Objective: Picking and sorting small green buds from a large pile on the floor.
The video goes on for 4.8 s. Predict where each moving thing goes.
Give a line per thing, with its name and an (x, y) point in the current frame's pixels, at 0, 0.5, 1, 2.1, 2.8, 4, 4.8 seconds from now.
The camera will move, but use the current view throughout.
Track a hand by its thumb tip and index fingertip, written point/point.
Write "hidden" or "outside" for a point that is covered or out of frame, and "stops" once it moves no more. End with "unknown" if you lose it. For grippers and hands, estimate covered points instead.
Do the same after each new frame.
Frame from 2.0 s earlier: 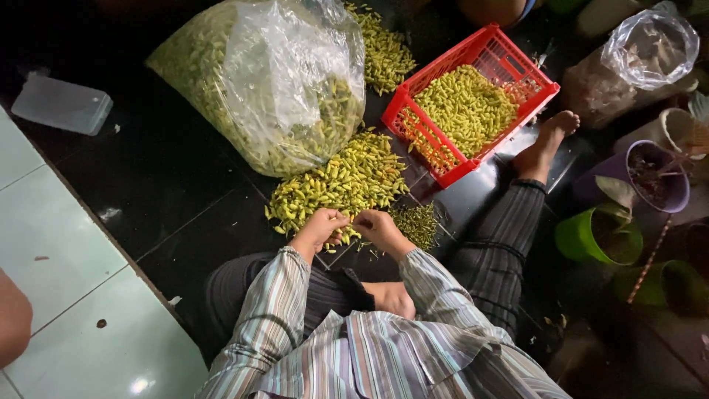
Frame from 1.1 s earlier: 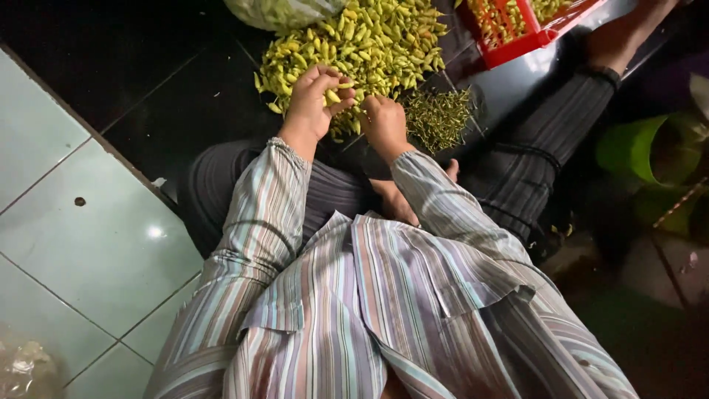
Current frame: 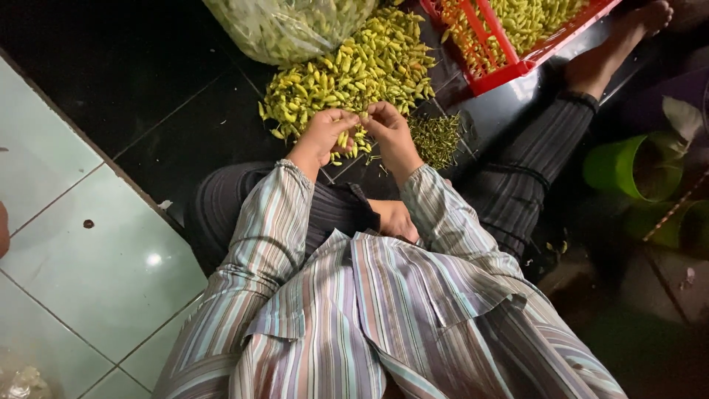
left hand: (359, 116)/(355, 120) (364, 124)/(359, 131) (357, 112)/(357, 120) (359, 120)/(359, 124) (361, 125)/(356, 127) (352, 111)/(350, 116) (344, 104)/(347, 107)
right hand: (361, 119)/(367, 112) (363, 123)/(369, 126) (398, 131)/(397, 124) (367, 114)/(366, 109) (376, 112)/(379, 121) (373, 126)/(374, 122) (377, 128)/(379, 124)

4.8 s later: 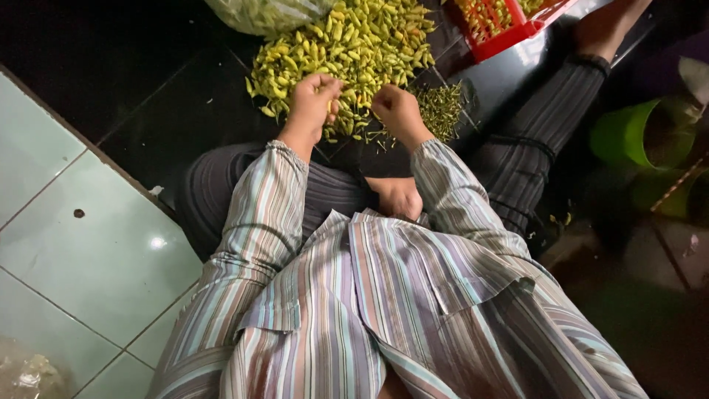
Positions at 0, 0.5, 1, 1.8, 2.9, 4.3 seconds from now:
handful of green chilies: (330, 110) (331, 113) (343, 125) (338, 114) (347, 124) outside
left hand: (339, 82)/(342, 85) (341, 87)/(343, 92) (357, 106)/(358, 104) (351, 93)/(349, 99) (359, 105)/(363, 104) outside
right hand: (375, 107)/(377, 103) (358, 133)/(362, 131) (365, 108)/(367, 117) (389, 109)/(396, 108) (374, 124)/(378, 121) (382, 130)/(386, 127)

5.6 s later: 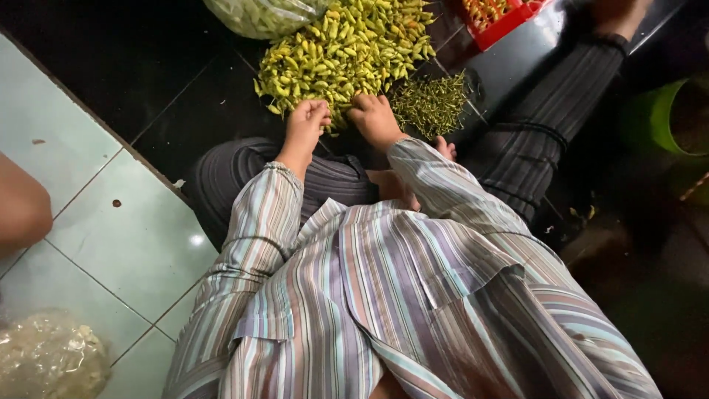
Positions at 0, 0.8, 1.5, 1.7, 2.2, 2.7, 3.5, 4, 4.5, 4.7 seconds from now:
handful of green chilies: hidden (356, 133) (355, 139) (354, 141) (353, 130) (343, 134) (347, 129) (344, 128) (340, 125) (338, 124)
left hand: (324, 104)/(326, 105) (350, 134)/(350, 133) (353, 137)/(353, 143) (352, 134)/(355, 142) (351, 124)/(355, 134) (347, 118)/(353, 132) (359, 133)/(356, 134) (352, 128)/(350, 134) (347, 122)/(350, 120) (348, 125)/(351, 122)
right hand: (348, 114)/(353, 113) (356, 139)/(359, 126) (359, 136)/(363, 141) (358, 135)/(366, 140) (377, 113)/(383, 104) (366, 112)/(369, 103) (357, 130)/(362, 134) (364, 119)/(369, 123) (361, 109)/(363, 106) (368, 108)/(368, 100)

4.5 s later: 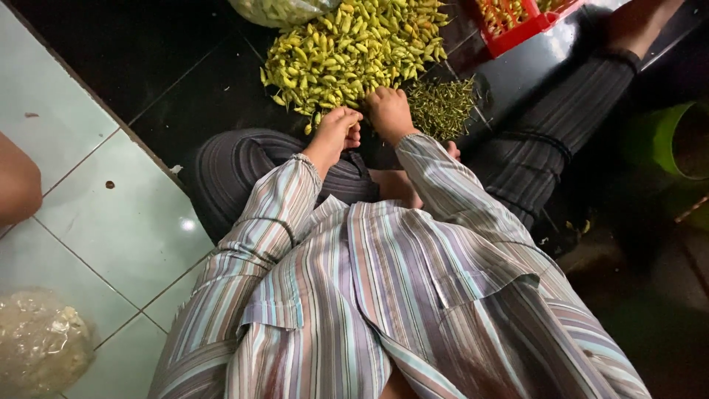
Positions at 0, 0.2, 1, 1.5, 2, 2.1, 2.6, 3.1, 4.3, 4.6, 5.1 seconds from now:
handful of green chilies: (349, 120) (347, 118) (366, 118) (350, 124) (357, 130) (356, 129) (352, 129) (347, 129) (350, 121) (344, 118) (333, 113)
left hand: (357, 117)/(360, 115) (357, 119)/(360, 117) (367, 119)/(366, 123) (353, 108)/(362, 116) (364, 117)/(364, 118) (363, 117)/(362, 120) (355, 121)/(351, 126) (351, 118)/(351, 114) (370, 120)/(364, 121) (359, 115)/(358, 118) (332, 93)/(330, 97)
right hand: (371, 105)/(373, 101) (378, 104)/(379, 96) (384, 107)/(392, 109) (372, 120)/(378, 116) (368, 118)/(368, 117) (366, 121)/(367, 120) (369, 119)/(370, 120) (369, 120)/(369, 117) (369, 109)/(375, 117) (386, 110)/(392, 109) (349, 112)/(351, 109)

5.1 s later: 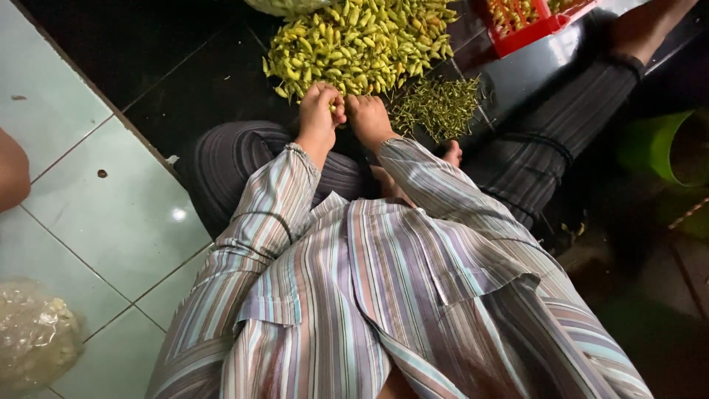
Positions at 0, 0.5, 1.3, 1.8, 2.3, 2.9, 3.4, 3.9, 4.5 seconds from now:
left hand: (334, 88)/(331, 92) (360, 101)/(359, 107) (356, 104)/(354, 107) (345, 86)/(348, 90) (360, 101)/(358, 109) stops
right hand: (349, 108)/(351, 105) (365, 111)/(368, 102) (395, 103)/(394, 93) (364, 106)/(367, 103) (368, 112)/(369, 112) (382, 116)/(388, 107) (372, 106)/(375, 105) (365, 108)/(365, 101) (367, 103)/(368, 104)

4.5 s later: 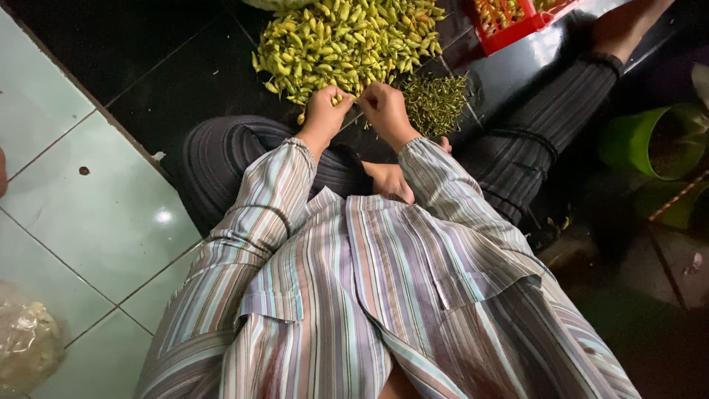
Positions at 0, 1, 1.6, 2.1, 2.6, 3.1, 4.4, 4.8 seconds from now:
handful of green chilies: (336, 101) (341, 109) (334, 104) (339, 97) (339, 103) (344, 103) (315, 85) (338, 108)
left hand: (350, 99)/(350, 101) (354, 108)/(355, 108) (339, 89)/(339, 93) (342, 83)/(343, 85) (353, 99)/(355, 101) (360, 101)/(355, 107) (309, 62)/(322, 66) (346, 82)/(344, 87)
right hand: (361, 99)/(362, 100) (364, 117)/(367, 119) (379, 111)/(385, 97) (362, 97)/(363, 91) (367, 90)/(370, 93) (365, 91)/(371, 97) (361, 75)/(358, 73) (365, 76)/(360, 66)

